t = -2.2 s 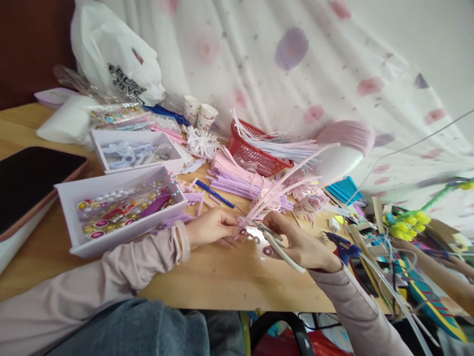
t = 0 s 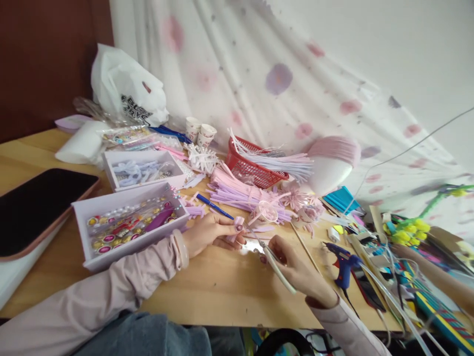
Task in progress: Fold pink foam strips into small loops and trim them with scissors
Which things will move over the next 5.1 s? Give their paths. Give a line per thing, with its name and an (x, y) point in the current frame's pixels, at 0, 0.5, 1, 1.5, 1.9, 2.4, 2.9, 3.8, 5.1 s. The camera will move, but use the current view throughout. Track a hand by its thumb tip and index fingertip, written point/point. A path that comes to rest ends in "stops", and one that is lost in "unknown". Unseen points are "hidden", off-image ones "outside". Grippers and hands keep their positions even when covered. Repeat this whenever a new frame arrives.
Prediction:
white-handled scissors: (274, 263) (266, 269) (272, 270) stops
pair of pink foam strips: (256, 224) (256, 224) (259, 226) (303, 202) (293, 205) (297, 207) (295, 209) hidden hidden
pair of long pink foam strips: (258, 237) (258, 237) (258, 237) (258, 237) (258, 237) (258, 237) (258, 237) (268, 238) (271, 184)
small folded pink foam loops: (239, 224) (237, 222) (245, 243) (242, 237) (241, 234) (240, 233) (240, 233) (237, 227) (239, 219)
left hand: (245, 229)/(247, 233) (245, 228)/(244, 231) (255, 249)/(248, 255) (250, 244)/(245, 249) (250, 241)/(242, 248) (247, 241)/(241, 246) (248, 241)/(242, 246) (246, 233)/(240, 237) (247, 222)/(249, 231)
right hand: (263, 257)/(272, 258) (271, 259)/(273, 263) (247, 236)/(244, 239) (305, 215)/(302, 222) (284, 211)/(279, 212) (284, 208)/(280, 210) (278, 216)/(277, 217) (280, 239)/(282, 245) unknown

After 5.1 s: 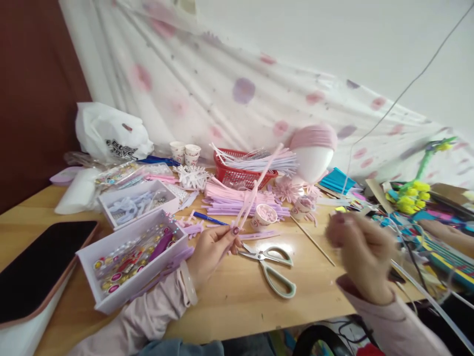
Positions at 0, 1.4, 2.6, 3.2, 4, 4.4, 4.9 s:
pair of long pink foam strips: (256, 188) (264, 215) (271, 204) (238, 191) (233, 191) (231, 194) (251, 198)
small folded pink foam loops: (233, 227) (235, 238) (244, 248) (231, 229) (230, 229) (230, 232) (242, 241)
left hand: (240, 229)/(245, 236) (243, 242)/(238, 251) (250, 250)/(253, 260) (244, 233)/(241, 242) (242, 234)/(241, 241) (242, 235)/(243, 242) (252, 251)/(252, 262)

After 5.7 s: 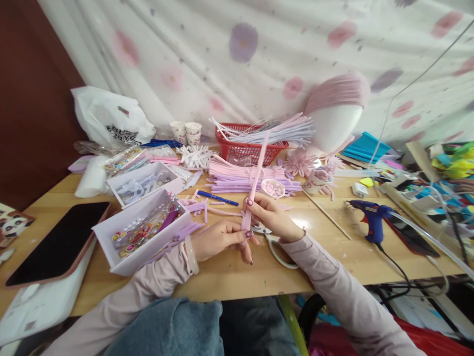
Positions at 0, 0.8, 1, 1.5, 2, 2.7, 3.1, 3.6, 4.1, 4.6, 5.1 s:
pair of long pink foam strips: (258, 173) (263, 178) (265, 178) (258, 176) (263, 170) (266, 176) (266, 187) (273, 196) (230, 171) (235, 170) (232, 176)
small folded pink foam loops: (246, 222) (243, 230) (242, 229) (243, 221) (241, 215) (244, 219) (245, 225) (245, 226) (232, 212) stops
left hand: (253, 233)/(262, 245) (249, 226)/(254, 233) (249, 227)/(252, 230) (250, 225)/(253, 229) (249, 223)/(249, 227) (251, 227)/(250, 233) (251, 231)/(251, 237) (252, 231)/(251, 237) (240, 210)/(242, 212) (240, 209)/(245, 212) (243, 212)/(246, 213)
right hand: (245, 204)/(245, 211) (241, 216)/(248, 221) (239, 215)/(246, 219) (240, 201)/(248, 210) (244, 203)/(245, 208) (247, 197)/(260, 207) (261, 186)/(273, 197) (302, 154)/(317, 166) (242, 219)/(260, 204) (237, 219)/(251, 211) (235, 221)/(250, 213)

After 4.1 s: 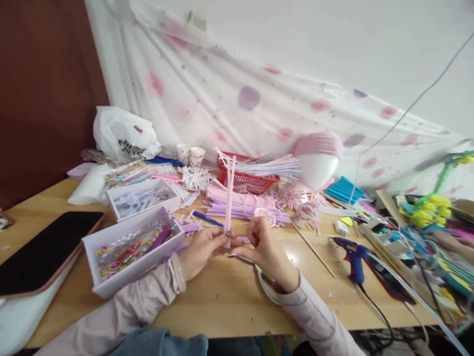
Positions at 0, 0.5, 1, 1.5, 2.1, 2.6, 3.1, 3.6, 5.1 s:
white-handled scissors: (264, 281) (264, 281) (264, 281) (263, 275) (263, 269) (270, 274) (297, 277) (259, 263) (258, 263)
pair of long pink foam strips: (230, 196) (233, 196) (230, 201) (231, 197) (241, 198) (242, 201) (247, 193) (263, 212) (249, 227)
small folded pink foam loops: (227, 235) (227, 235) (227, 239) (228, 237) (232, 243) (232, 244) (232, 241) (238, 251) (230, 234)
left hand: (235, 234)/(236, 237) (236, 234)/(238, 237) (238, 237)/(240, 238) (238, 238)/(239, 240) (240, 247)/(238, 249) (239, 247)/(239, 250) (238, 245)/(242, 247) (244, 261)/(246, 264) (237, 241)/(238, 245)
right hand: (236, 243)/(253, 230) (230, 244)/(244, 237) (228, 246)/(243, 239) (230, 248)/(242, 234) (276, 280)/(267, 273) (284, 281)/(278, 272) (310, 296)/(288, 265) (275, 291)/(254, 257) (263, 269)/(255, 261)

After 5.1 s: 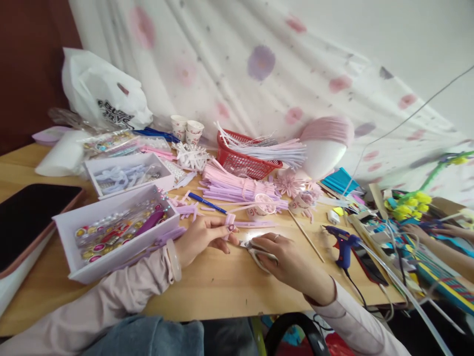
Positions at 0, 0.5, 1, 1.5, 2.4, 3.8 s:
pair of long pink foam strips: (252, 216) (241, 212) (286, 209) (282, 209) (269, 205) (276, 210)
small folded pink foam loops: (230, 222) (226, 217) (220, 207) (227, 219) (225, 217) (217, 205)
left hand: (238, 229)/(238, 233) (233, 226)/(235, 227) (227, 215)/(229, 214) (233, 227)/(235, 229) (231, 225)/(232, 224) (225, 213)/(225, 209)
right hand: (261, 256)/(253, 248) (244, 203)/(238, 208) (258, 210)/(250, 235) (265, 206)/(258, 232) (260, 200)/(253, 211) (246, 209)/(240, 211)

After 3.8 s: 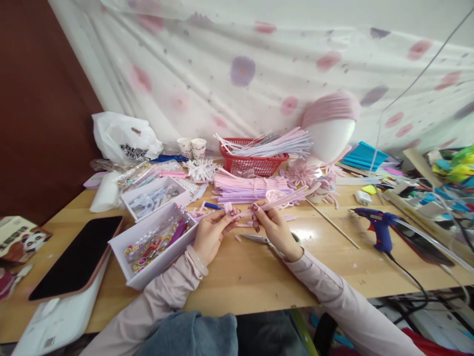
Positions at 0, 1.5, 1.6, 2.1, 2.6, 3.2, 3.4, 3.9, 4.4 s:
pair of long pink foam strips: (281, 203) (278, 209) (279, 209) (279, 208) (275, 207) (306, 247) (306, 246) (299, 239) (299, 238)
small folded pink foam loops: (228, 209) (228, 209) (228, 209) (229, 209) (229, 209) (250, 229) stops
left hand: (236, 214)/(236, 211) (235, 214)/(236, 212) (235, 215)/(236, 212) (237, 215)/(239, 212) (237, 214)/(235, 211) (254, 234)/(256, 233) stops
right hand: (255, 207)/(252, 210) (248, 213)/(246, 217) (249, 213)/(246, 217) (248, 212)/(247, 217) (263, 207)/(261, 215) (252, 224)/(255, 226) (254, 221)/(256, 225) (291, 182)/(293, 185) (283, 192)/(281, 194)

